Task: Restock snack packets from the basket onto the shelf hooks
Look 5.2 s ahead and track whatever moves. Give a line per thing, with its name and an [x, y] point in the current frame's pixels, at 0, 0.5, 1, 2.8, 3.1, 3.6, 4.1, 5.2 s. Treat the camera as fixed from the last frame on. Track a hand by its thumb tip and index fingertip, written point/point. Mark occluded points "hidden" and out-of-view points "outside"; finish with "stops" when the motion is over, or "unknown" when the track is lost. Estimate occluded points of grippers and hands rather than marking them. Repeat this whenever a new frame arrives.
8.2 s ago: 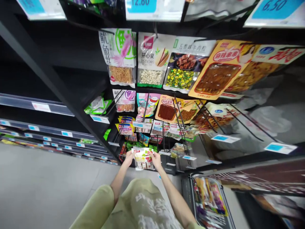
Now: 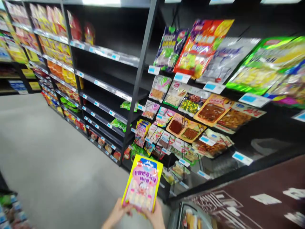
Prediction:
yellow and pink milk candy packet: [142, 184] [124, 180] [117, 162] [116, 140] [115, 143] [119, 143] [133, 136] hidden
left hand: [135, 204]/[133, 208] [116, 200]/[120, 205] [111, 180]/[112, 179] [105, 155]/[109, 151] [103, 158]/[112, 154] [100, 154]/[100, 152] [101, 156]/[102, 157] [127, 146]/[126, 147]
right hand: [141, 204]/[143, 195] [127, 198]/[131, 190] [120, 176]/[122, 172] unknown

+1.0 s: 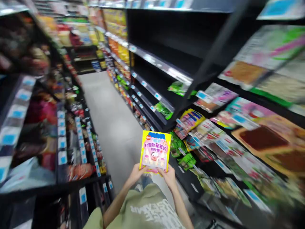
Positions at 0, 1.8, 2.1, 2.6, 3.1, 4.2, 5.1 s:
yellow and pink milk candy packet: [155, 152] [158, 129] [157, 132] [159, 131] [175, 127] hidden [185, 119]
left hand: [147, 166]/[148, 164] [145, 139]/[149, 137] [143, 142]/[151, 143] [141, 135]/[141, 132] [141, 136]/[141, 136] [166, 134]/[165, 134] [167, 135]/[166, 135]

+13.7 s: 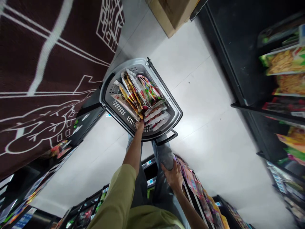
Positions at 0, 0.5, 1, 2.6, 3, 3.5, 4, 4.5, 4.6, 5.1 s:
bunch of purple snack sticks: [142, 120] [140, 130] outside outside outside outside outside outside outside outside
right hand: [163, 164]/[173, 159] [163, 168]/[173, 164] outside outside outside outside outside outside outside outside

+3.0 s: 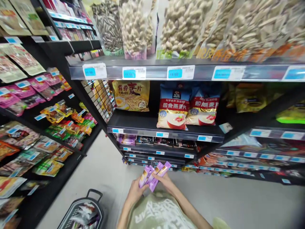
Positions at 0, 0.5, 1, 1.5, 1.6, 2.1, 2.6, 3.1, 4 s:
bunch of purple snack sticks: [155, 176] [156, 179] [142, 191] [142, 187] [144, 186] [152, 179] [148, 181] [157, 185] [142, 172]
single purple snack stick: [144, 177] [143, 176] hidden hidden hidden [134, 171] [130, 173] [127, 172] [128, 169]
left hand: [148, 184]/[147, 178] [143, 181]/[142, 180] [137, 192]/[138, 193] [137, 181]/[143, 164] [140, 177]/[141, 160] [135, 172]/[137, 175] [134, 176]/[134, 174] [131, 171]/[131, 173] [136, 176]/[133, 173]
right hand: [153, 175]/[153, 171] [158, 177]/[158, 174] [140, 200]/[144, 196] [141, 193]/[146, 192] [142, 190]/[146, 187] [146, 180]/[150, 179] [141, 185]/[145, 185] [157, 181]/[155, 181] [131, 183]/[135, 182]

